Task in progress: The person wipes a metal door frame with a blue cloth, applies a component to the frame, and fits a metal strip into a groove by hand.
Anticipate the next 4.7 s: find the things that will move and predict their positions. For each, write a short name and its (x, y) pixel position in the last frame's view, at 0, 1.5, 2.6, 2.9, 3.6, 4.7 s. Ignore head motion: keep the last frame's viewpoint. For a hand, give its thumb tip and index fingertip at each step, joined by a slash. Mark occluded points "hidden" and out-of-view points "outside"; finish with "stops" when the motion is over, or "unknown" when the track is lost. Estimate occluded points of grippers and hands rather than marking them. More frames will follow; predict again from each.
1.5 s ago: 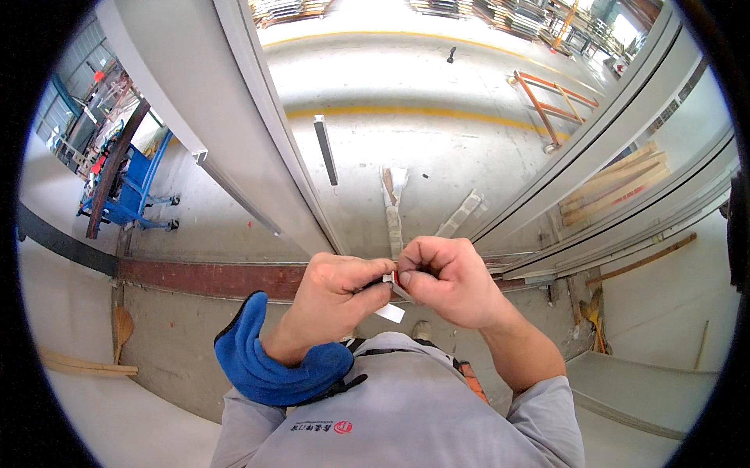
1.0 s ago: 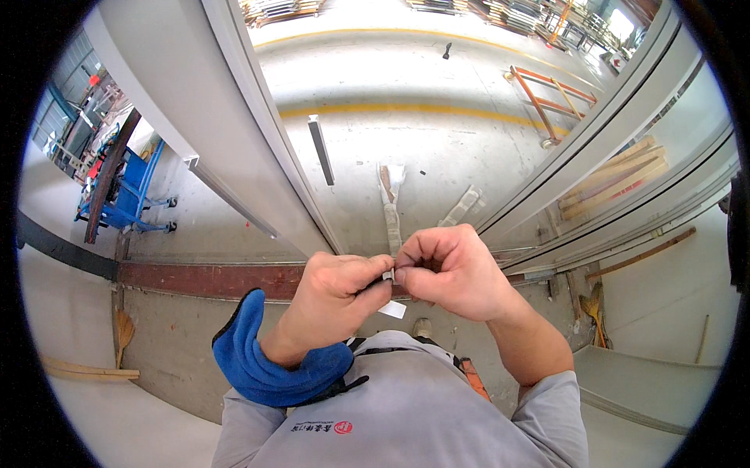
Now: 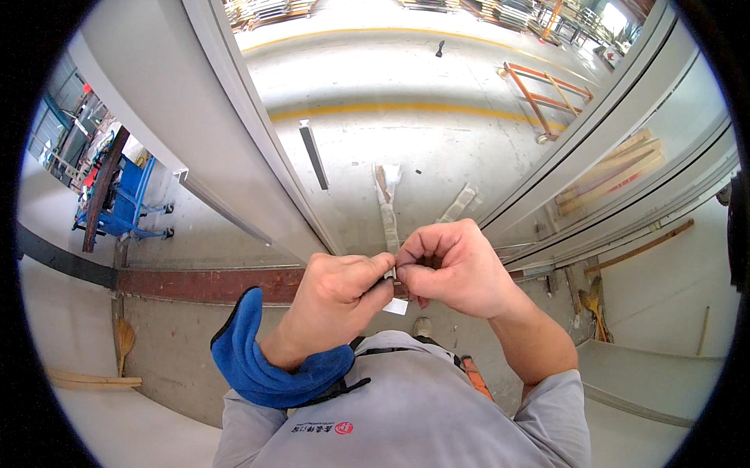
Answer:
try square with dark blade and silver stock: (395, 305) (400, 310) (374, 271) (381, 257) (361, 248) (335, 192)
short aluminium handle strip: (390, 275) (395, 279) (383, 252) (377, 234) (367, 283) (335, 232)
blue cloth with black trim: (270, 369) (272, 374) (289, 366) (294, 369) (302, 361) (315, 331)
red tape backing strip: hidden (398, 276) hidden hidden (487, 352) (487, 352)
left hand: (389, 285)/(395, 263) (390, 289)/(400, 268) (362, 241)/(363, 234) (359, 226)/(362, 227) (361, 260)/(347, 233) (358, 240)/(354, 227)
right hand: (403, 273)/(402, 276) (409, 274)/(405, 279) (415, 286)/(417, 279) (395, 261)/(404, 252) (391, 300)/(402, 287) (382, 256)/(390, 237)

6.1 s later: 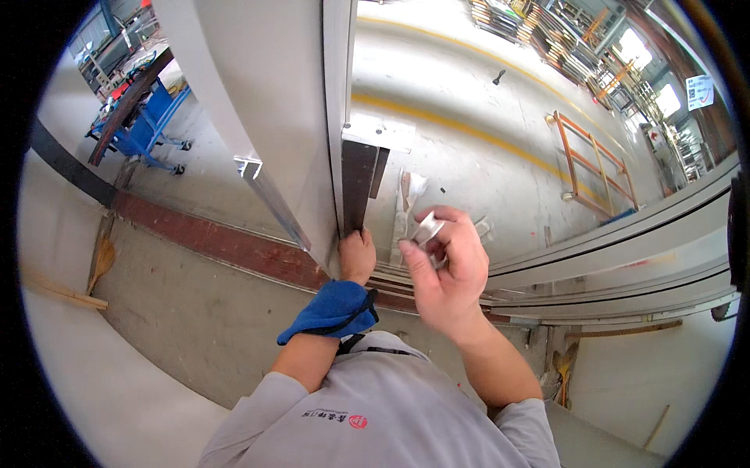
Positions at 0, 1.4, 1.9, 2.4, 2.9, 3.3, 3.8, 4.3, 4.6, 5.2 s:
try square with dark blade and silver stock: (360, 170) (368, 175) (376, 176) (370, 176) (368, 170) (363, 166) (363, 171) (354, 179) stops
short aluminium handle strip: (427, 232) (382, 167) (382, 171) (379, 170) (380, 171) (382, 167) (376, 175) stops
blue cloth with black trim: (332, 312) (323, 307) (324, 307) (323, 307) (322, 307) (320, 301) (320, 303) (315, 307) stops
right hand: (405, 248)/(415, 238) (373, 184)/(390, 192) (393, 190)/(397, 191) (391, 168)/(397, 176) (385, 170)/(391, 182) (375, 204)/(380, 208) (390, 160)/(395, 172) (378, 201)/(381, 203) (378, 185)/(382, 189) (382, 175)/(386, 182)

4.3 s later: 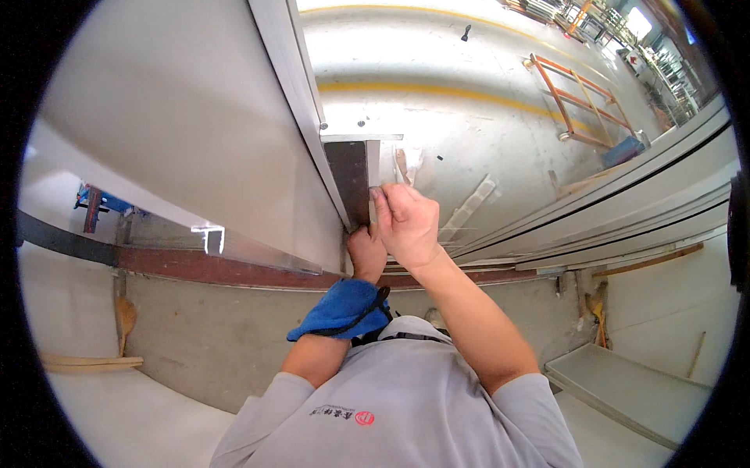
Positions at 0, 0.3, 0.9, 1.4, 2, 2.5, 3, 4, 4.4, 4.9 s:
try square with dark blade and silver stock: (349, 173) (346, 168) (348, 172) (342, 164) (343, 167) (342, 162) (354, 182) (352, 309) (303, 284) (459, 287)
blue cloth with black trim: (342, 311) (340, 306) (339, 310) (337, 305) (339, 309) (337, 299) (306, 360) (283, 365) (298, 347) (460, 350)
left hand: (378, 219)/(379, 228) (372, 218)/(373, 222) (374, 221)/(373, 231) (375, 212)/(373, 223) (374, 220)/(374, 230) (372, 217)/(372, 225) (373, 275)/(361, 260) (367, 295)/(344, 284) (346, 283)/(335, 269) (479, 295)/(488, 260)
right hand: (379, 193)/(383, 194) (376, 177)/(381, 181) (377, 167)/(383, 173) (375, 195)/(381, 197) (375, 180)/(382, 184) (390, 174)/(395, 161) (382, 156)/(367, 140) (375, 179)/(400, 198) (443, 358)/(444, 358) (460, 393)/(462, 379)

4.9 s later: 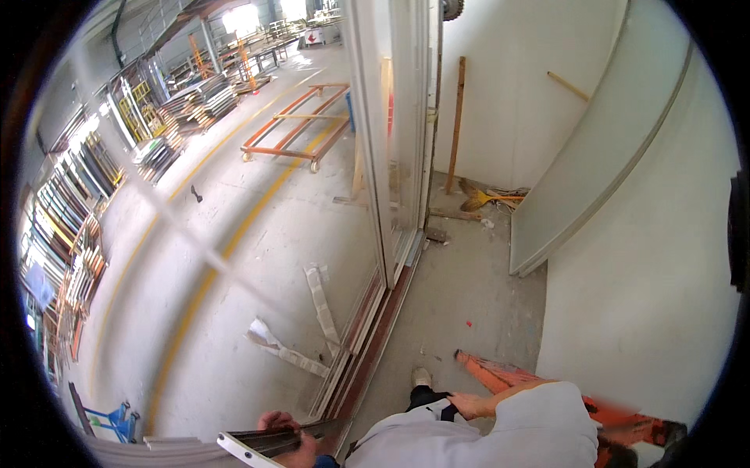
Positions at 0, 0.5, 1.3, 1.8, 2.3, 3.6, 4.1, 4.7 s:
try square with dark blade and silver stock: (267, 443) (362, 274) (448, 158) (455, 139) (424, 92) (474, 131) (477, 139) (471, 144)
short aluminium handle strip: hidden hidden (510, 199) (468, 132) (448, 92) (481, 130) (483, 138) (477, 145)
blue cloth with black trim: (326, 462) (389, 331) (430, 190) (465, 167) (461, 144) (423, 126) (428, 56) (423, 84)
left hand: (291, 428)/(262, 413) (398, 282)/(380, 256) (461, 162)/(456, 162) (462, 145)/(452, 141) (447, 121)/(442, 114) (426, 122)/(419, 122) (425, 37)/(426, 35) (415, 78)/(416, 65)
right hand: (459, 411)/(447, 404) (477, 384)/(478, 384) (499, 198)/(502, 198) (462, 134)/(453, 124) (444, 94)/(444, 86) (474, 136)/(470, 127) (476, 143)/(474, 133) (470, 147)/(471, 139)

